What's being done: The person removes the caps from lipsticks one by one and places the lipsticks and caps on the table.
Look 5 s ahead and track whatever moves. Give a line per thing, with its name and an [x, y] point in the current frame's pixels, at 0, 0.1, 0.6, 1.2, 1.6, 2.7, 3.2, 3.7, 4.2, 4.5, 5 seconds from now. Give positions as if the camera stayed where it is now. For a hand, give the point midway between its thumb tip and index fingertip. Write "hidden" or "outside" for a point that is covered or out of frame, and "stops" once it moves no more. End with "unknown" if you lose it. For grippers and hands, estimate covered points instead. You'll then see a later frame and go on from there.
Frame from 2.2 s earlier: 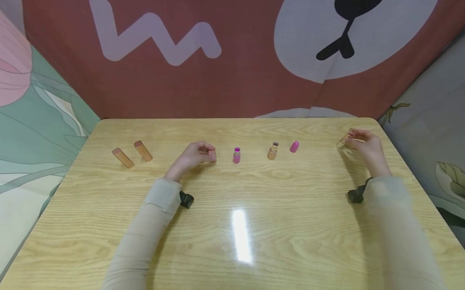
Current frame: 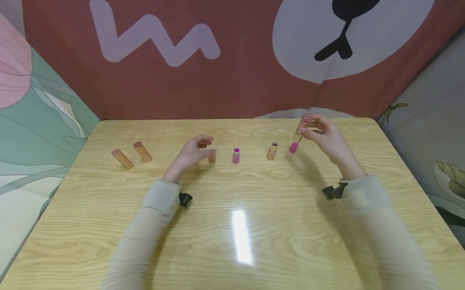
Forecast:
gold lipstick with red tip: [299, 131] [295, 134] [284, 138] [272, 143] [262, 149] [252, 155] [250, 155] [250, 154] [251, 154] [251, 155] [257, 151]
clear lipstick cap: [303, 122] [298, 125] [285, 128] [267, 134] [257, 141] [246, 148] [245, 145] [243, 143] [240, 140] [238, 140] [230, 140]
left hand: [217, 145] [217, 141] [226, 138] [236, 140] [243, 143] [247, 144] [245, 139] [244, 137] [239, 136] [236, 135] [228, 133]
right hand: [303, 124] [300, 125] [285, 133] [270, 138] [262, 145] [253, 153] [252, 154] [253, 153] [254, 155] [254, 156] [259, 154]

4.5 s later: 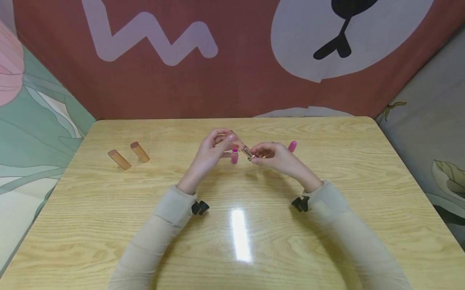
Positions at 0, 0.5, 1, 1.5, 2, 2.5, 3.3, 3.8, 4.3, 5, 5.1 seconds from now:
gold lipstick with red tip: [250, 155] [255, 151] [261, 149] [269, 147] [280, 142] [290, 140] [311, 137] [316, 140] [319, 144] stops
clear lipstick cap: [237, 140] [229, 140] [219, 140] [208, 140] [197, 142] [194, 147] [195, 151] stops
left hand: [235, 134] [226, 133] [217, 133] [208, 133] [199, 137] [196, 142] [197, 145] [198, 148] stops
right hand: [253, 156] [258, 154] [261, 148] [269, 144] [281, 135] [293, 134] [315, 130] [318, 134] [323, 138] [323, 142] [322, 142]

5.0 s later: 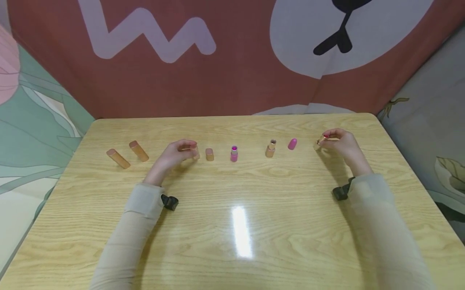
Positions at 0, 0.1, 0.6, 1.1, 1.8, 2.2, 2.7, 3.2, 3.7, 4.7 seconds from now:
bronze square lipstick body: [142, 155] [142, 155] [142, 155] [142, 155] [142, 155] [142, 155] [142, 155] [142, 155] [142, 154] [156, 144]
bronze square lipstick cap: [134, 146] [134, 146] [134, 146] [134, 146] [134, 146] [134, 146] [134, 146] [134, 146] [135, 146] [143, 141]
left hand: [198, 148] [198, 148] [193, 147] [183, 142] [151, 130] [136, 131] [135, 137] [136, 141] [137, 144] [147, 139]
right hand: [323, 140] [323, 140] [323, 141] [323, 141] [322, 140] [322, 139] [323, 139] [322, 138] [322, 139] [318, 119]

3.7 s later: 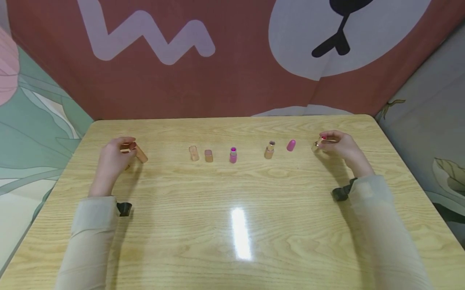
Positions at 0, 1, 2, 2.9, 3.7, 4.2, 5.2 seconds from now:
bronze square lipstick body: [141, 155] [156, 145] [198, 141] [234, 158] [239, 160] [241, 157] [243, 161]
bronze square lipstick cap: [134, 147] [143, 142] [182, 138] [219, 152] [229, 154] [234, 150] [235, 148]
left hand: [137, 145] [146, 140] [184, 136] [223, 151] [233, 154] [237, 152] [238, 148]
right hand: [320, 140] [316, 120] [273, 138] [249, 155] [242, 163] stops

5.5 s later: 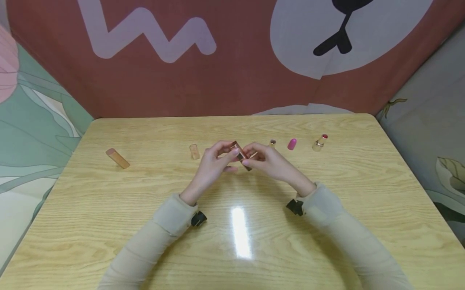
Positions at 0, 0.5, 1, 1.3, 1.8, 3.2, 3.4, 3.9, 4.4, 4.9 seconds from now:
bronze square lipstick body: [245, 161] [245, 158] [245, 160] [245, 161] [248, 159] [260, 151] [261, 151] [264, 150] [268, 146] [273, 142]
bronze square lipstick cap: [236, 147] [237, 144] [236, 143] [235, 143] [228, 141] [209, 140] [201, 140] [184, 141] [179, 143] [178, 145]
left hand: [240, 148] [240, 144] [240, 142] [238, 142] [231, 140] [210, 135] [203, 135] [186, 136] [181, 137] [180, 141]
right hand: [244, 159] [244, 156] [243, 156] [244, 157] [248, 161] [260, 148] [260, 149] [264, 145] [268, 141] [276, 134]

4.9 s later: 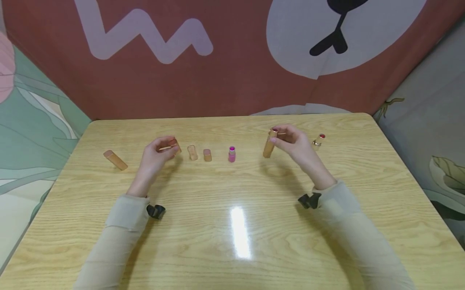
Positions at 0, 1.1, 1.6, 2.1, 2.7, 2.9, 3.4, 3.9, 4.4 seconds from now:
bronze square lipstick body: [270, 143] [290, 135] [294, 134] [298, 133] [298, 134] [297, 134] [295, 134] [303, 132] [311, 130]
bronze square lipstick cap: [176, 146] [178, 151] [177, 151] [177, 153] stops
left hand: [177, 142] [182, 148] [180, 149] [181, 151] [181, 154] [181, 153] [181, 153] [181, 152] [177, 151]
right hand: [273, 135] [292, 127] [296, 126] [300, 125] [300, 125] [298, 126] [297, 126] [305, 124] [314, 120]

